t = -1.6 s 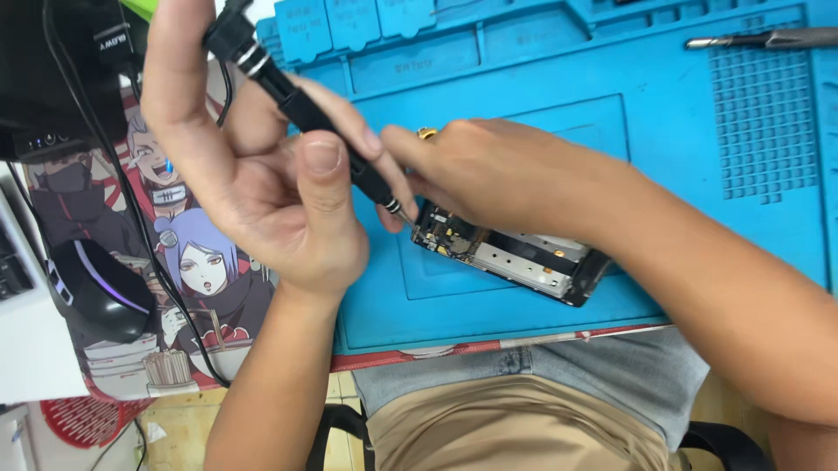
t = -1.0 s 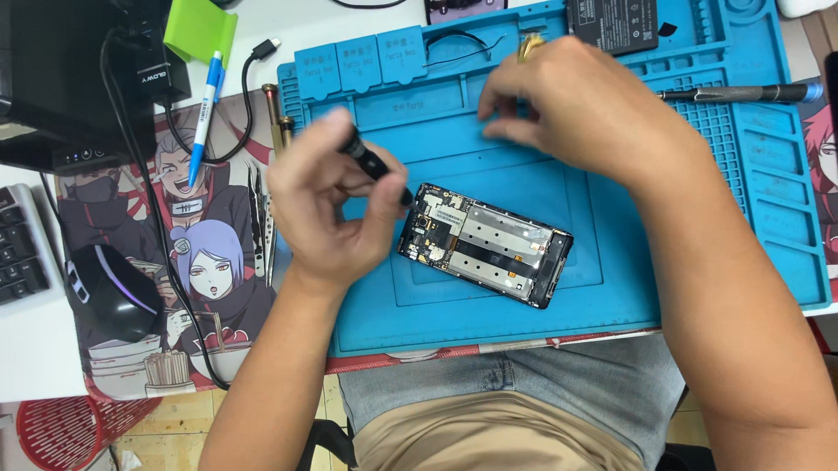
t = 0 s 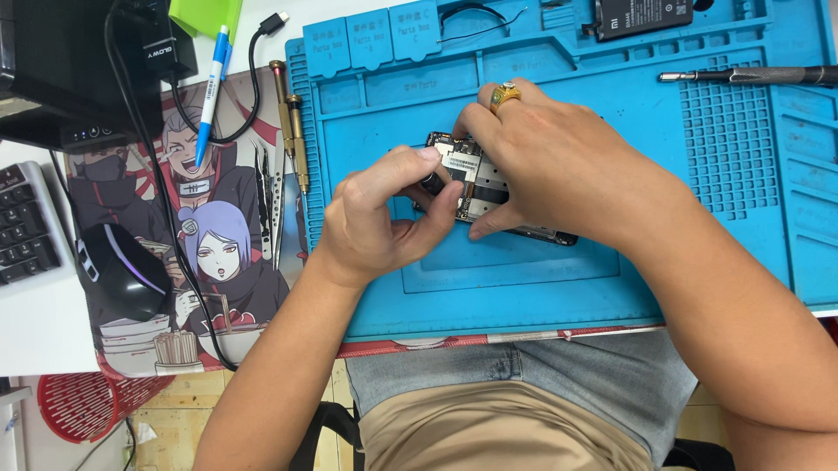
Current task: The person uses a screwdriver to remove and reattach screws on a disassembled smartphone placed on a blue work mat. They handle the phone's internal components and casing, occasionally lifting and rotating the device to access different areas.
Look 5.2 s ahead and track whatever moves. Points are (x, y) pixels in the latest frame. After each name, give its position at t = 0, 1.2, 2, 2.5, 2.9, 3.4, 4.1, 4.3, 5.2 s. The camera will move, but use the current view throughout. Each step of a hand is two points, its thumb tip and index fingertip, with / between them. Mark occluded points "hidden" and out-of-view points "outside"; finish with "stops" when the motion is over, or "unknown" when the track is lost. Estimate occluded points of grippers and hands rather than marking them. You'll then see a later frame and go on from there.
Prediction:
black precision screwdriver: (435, 183) (470, 189) (465, 192) (463, 193) (468, 190) (472, 191) (461, 194) stops
left hand: (458, 197)/(431, 164) (483, 211)/(473, 188) (466, 201)/(485, 180) (462, 200)/(481, 183) (477, 215)/(476, 182) (474, 219)/(483, 184) (458, 199)/(484, 186) (476, 204)/(474, 181) (475, 213)/(477, 185)
right hand: (478, 249)/(472, 144) (476, 249)/(474, 149) (478, 249)/(484, 158) stops

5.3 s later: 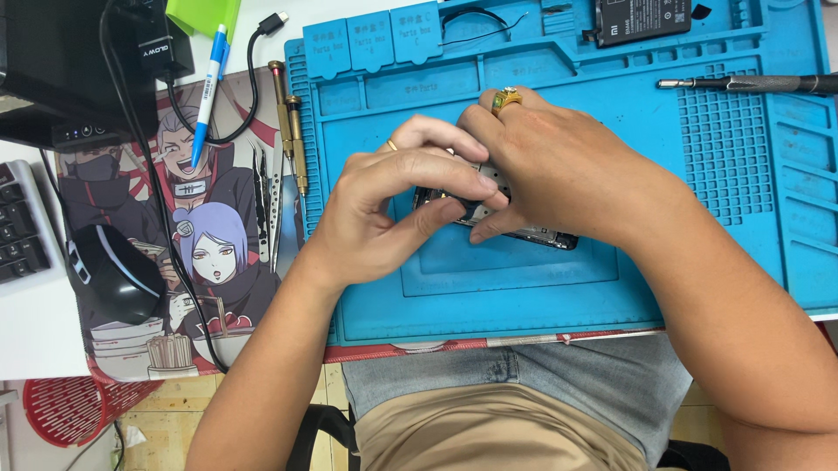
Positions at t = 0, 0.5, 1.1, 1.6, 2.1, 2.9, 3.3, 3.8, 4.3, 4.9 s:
black precision screwdriver: (465, 203) (469, 198) (474, 187) (430, 108) (423, 101) (407, 92) (407, 92) (409, 92) (413, 98) (433, 167)
left hand: (464, 212)/(486, 198) (484, 218)/(483, 194) (486, 207)/(488, 171) (431, 122)/(403, 79) (417, 115)/(390, 71) (400, 105)/(366, 53) (399, 106)/(364, 53) (402, 106)/(368, 56) (404, 109)/(380, 69) (464, 184)/(447, 132)
right hand: (481, 252)/(486, 162) (479, 255)/(475, 157) (479, 252)/(473, 155) (556, 82)/(538, 64) (516, 128)/(503, 115) (499, 131)/(495, 123) (502, 127)/(498, 122) (501, 128)/(500, 122) (500, 132)/(499, 126) (478, 178)/(478, 141)

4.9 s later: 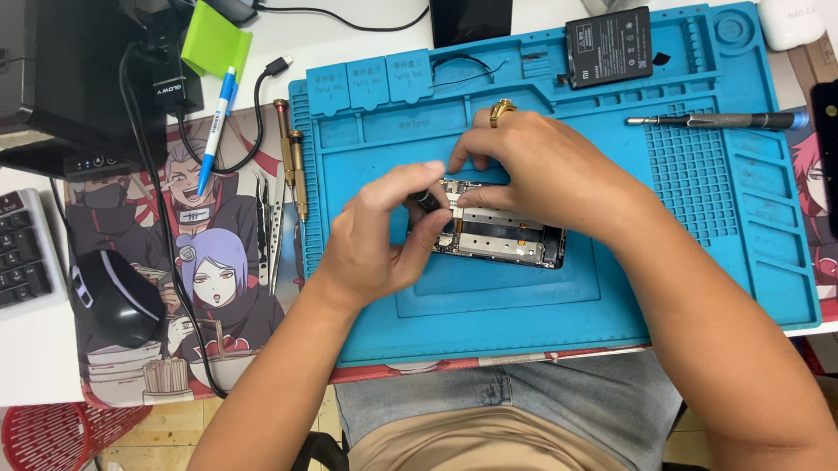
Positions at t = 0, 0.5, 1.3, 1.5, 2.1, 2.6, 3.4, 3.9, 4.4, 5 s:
black precision screwdriver: (426, 200) (438, 203) (453, 219) (455, 213) (447, 213) (444, 216) (446, 222) (443, 215) (449, 213) (443, 215)
left hand: (453, 215)/(438, 170) (461, 214)/(457, 178) (478, 241)/(474, 201) (453, 223)/(477, 192) (447, 223)/(475, 200) (459, 228)/(476, 210) (474, 245)/(483, 207) (449, 232)/(476, 202) (440, 218)/(478, 192) (447, 227)/(470, 192)
right hand: (467, 208)/(466, 175) (465, 211)/(466, 179) (460, 205)/(461, 189) (468, 209)/(466, 193) (475, 208)/(467, 193) (474, 203)/(469, 189) (476, 200)/(475, 194) (484, 205)/(463, 187) (489, 191)/(487, 191) (473, 201)/(461, 192)

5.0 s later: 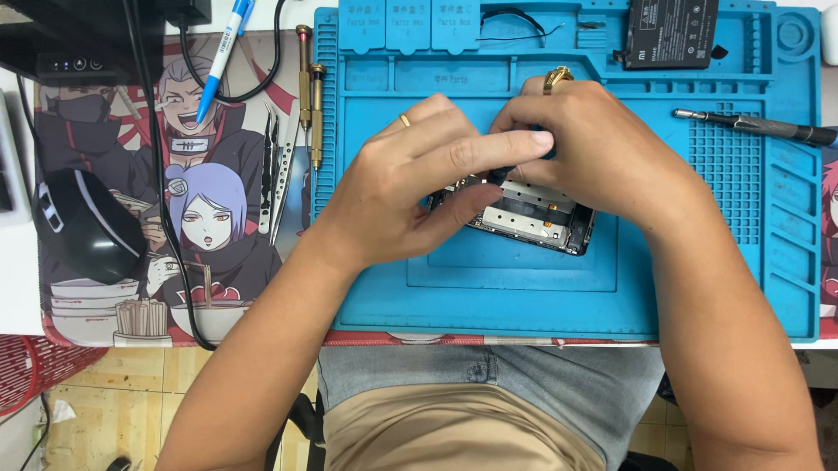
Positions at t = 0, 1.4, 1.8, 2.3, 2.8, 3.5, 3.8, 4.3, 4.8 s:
black precision screwdriver: (499, 174) (465, 135) (431, 100) (424, 89) (407, 78) (460, 138) (414, 155) (415, 152) (427, 157)
left hand: (500, 189)/(536, 152) (483, 164)/(480, 97) (437, 119)/(403, 21) (432, 108)/(387, 11) (418, 93)/(353, 0) (473, 157)/(450, 89) (423, 160)/(392, 111) (436, 173)/(410, 125) (446, 178)/(433, 132)
right hand: (507, 169)/(496, 159) (498, 178)/(491, 148) (483, 188)/(483, 163) (477, 190)/(488, 173) (500, 141)/(515, 137) (577, 55)/(594, 53) (518, 117)/(536, 111) (516, 129)/(531, 123) (493, 175)/(505, 168)

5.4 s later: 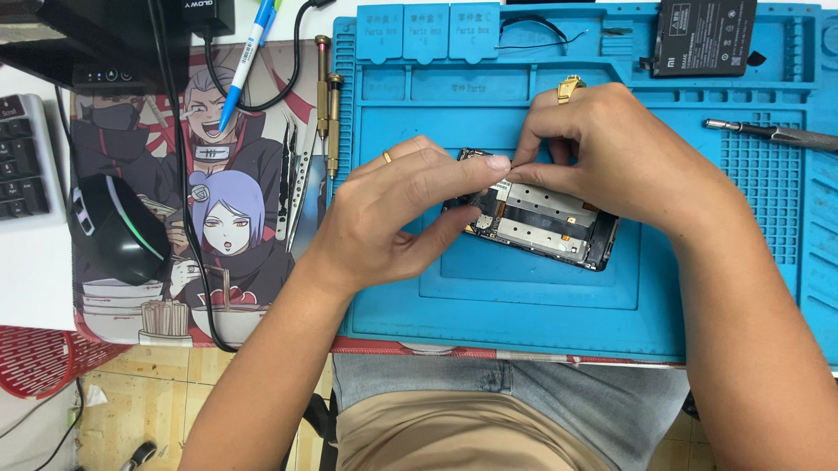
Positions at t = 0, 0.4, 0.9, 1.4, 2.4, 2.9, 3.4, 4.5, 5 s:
black precision screwdriver: (463, 198) (460, 193) (462, 210) (476, 198) (476, 210) (478, 206) (476, 201) (470, 200) (472, 187)
left hand: (482, 208)/(495, 177) (477, 209)/(484, 170) (487, 223)/(485, 191) (474, 202)/(504, 171) (490, 229)/(500, 181) (488, 224)/(500, 182) (473, 204)/(500, 184) (480, 212)/(500, 171) (491, 211)/(481, 162)

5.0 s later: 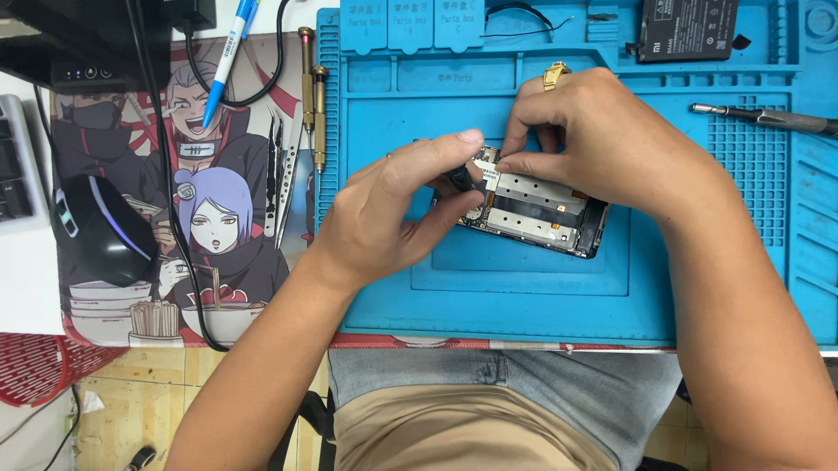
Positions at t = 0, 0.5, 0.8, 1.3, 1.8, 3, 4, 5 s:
black precision screwdriver: (460, 177) (478, 186) (480, 189) (407, 106) (406, 105) (409, 106) (470, 173) (499, 189)
left hand: (479, 201)/(467, 151) (491, 205)/(487, 163) (493, 207)/(490, 165) (415, 125)/(352, 36) (415, 125)/(357, 38) (417, 126)/(366, 39) (478, 195)/(475, 139) (495, 201)/(527, 169)
right hand: (497, 178)/(510, 171) (500, 176)/(514, 170) (500, 177)/(514, 171) (482, 163)/(496, 159) (474, 160)/(487, 163) (475, 163)/(491, 163) (482, 157)/(500, 152) (488, 159)/(501, 156)

